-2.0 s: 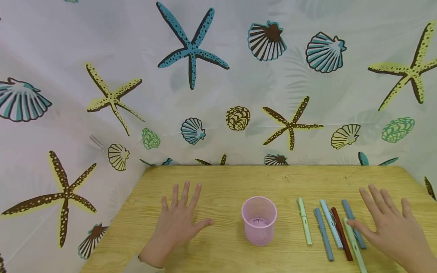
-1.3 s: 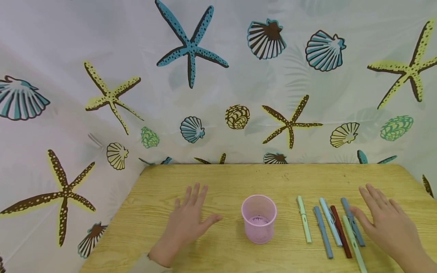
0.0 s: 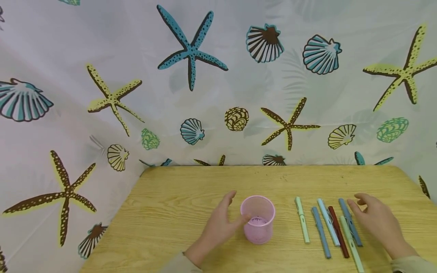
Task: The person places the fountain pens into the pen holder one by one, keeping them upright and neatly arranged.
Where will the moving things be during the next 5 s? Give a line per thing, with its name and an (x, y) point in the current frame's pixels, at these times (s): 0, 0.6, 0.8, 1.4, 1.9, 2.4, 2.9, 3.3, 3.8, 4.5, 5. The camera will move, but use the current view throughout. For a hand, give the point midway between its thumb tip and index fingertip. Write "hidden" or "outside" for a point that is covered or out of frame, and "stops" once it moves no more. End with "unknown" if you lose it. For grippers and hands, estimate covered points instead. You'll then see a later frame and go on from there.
slate blue fountain pen: (350, 222) (350, 222) (350, 222) (350, 222) (352, 222) (353, 220) (356, 218) (356, 214) (347, 206) (330, 201) (320, 197)
left hand: (229, 194) (239, 199) (242, 199) (246, 198) stops
right hand: (325, 191) (322, 196) (322, 197) (320, 201) (322, 201) (324, 198) (327, 193) (327, 190) (320, 183) (307, 179) (299, 176)

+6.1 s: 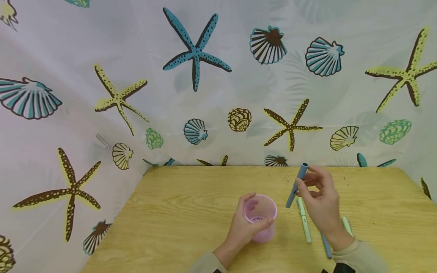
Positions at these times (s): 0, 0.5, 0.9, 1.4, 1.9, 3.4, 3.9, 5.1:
slate blue fountain pen: (296, 186) (283, 187) (277, 194) (274, 200) (272, 203) (266, 215) stops
right hand: (283, 171) (271, 175) (264, 180) (260, 186) (257, 192) (268, 192) (278, 193) (307, 197)

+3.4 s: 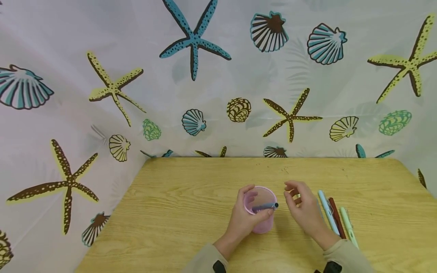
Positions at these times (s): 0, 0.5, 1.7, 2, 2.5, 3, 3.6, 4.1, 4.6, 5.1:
pale green fountain pen: (351, 233) (351, 233) (351, 233) (351, 233) (351, 233) (351, 233) (351, 233) (352, 234) (357, 238) (362, 241)
right hand: (267, 183) (277, 185) (306, 188) (315, 190) (320, 196) (320, 201) (322, 207) (321, 209) (323, 209) (324, 205)

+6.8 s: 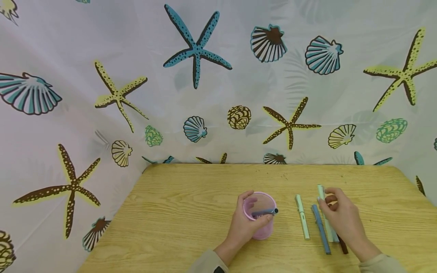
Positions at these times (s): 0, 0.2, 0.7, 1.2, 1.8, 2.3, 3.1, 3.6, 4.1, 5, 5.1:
pale green fountain pen: (326, 214) (321, 210) (311, 204) (302, 197) (290, 184) (278, 186) (275, 194) (271, 199) (261, 196) stops
right hand: (299, 189) (296, 187) (289, 183) (283, 180) (275, 171) (264, 174) (259, 184) (258, 189) (260, 189) (267, 190) (268, 190)

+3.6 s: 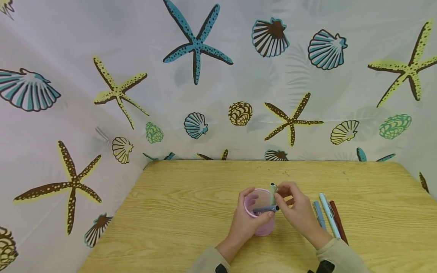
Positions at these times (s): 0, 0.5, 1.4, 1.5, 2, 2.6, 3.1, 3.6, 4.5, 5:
pale green fountain pen: (272, 196) (262, 193) stops
dark red fountain pen: (339, 224) (339, 224) (339, 224) (339, 224) (339, 224) (339, 224) (339, 224) (339, 224) (339, 224) (348, 221)
right hand: (259, 186) (261, 186) (268, 187) (269, 187) (279, 188) (291, 189) (301, 189) (309, 194) (313, 203) (314, 204)

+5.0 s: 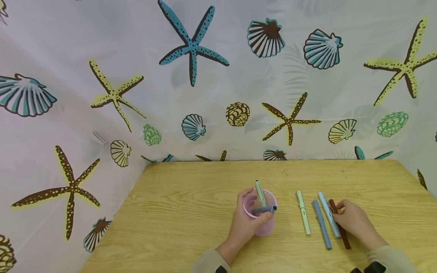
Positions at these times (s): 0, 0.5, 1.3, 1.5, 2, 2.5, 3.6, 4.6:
dark red fountain pen: (340, 224) (341, 227) (339, 224) (338, 223) (339, 218) (325, 212) (292, 203) (271, 191)
right hand: (313, 203) (313, 206) (315, 200) (314, 197) (313, 190) (304, 183) (281, 177) (261, 173)

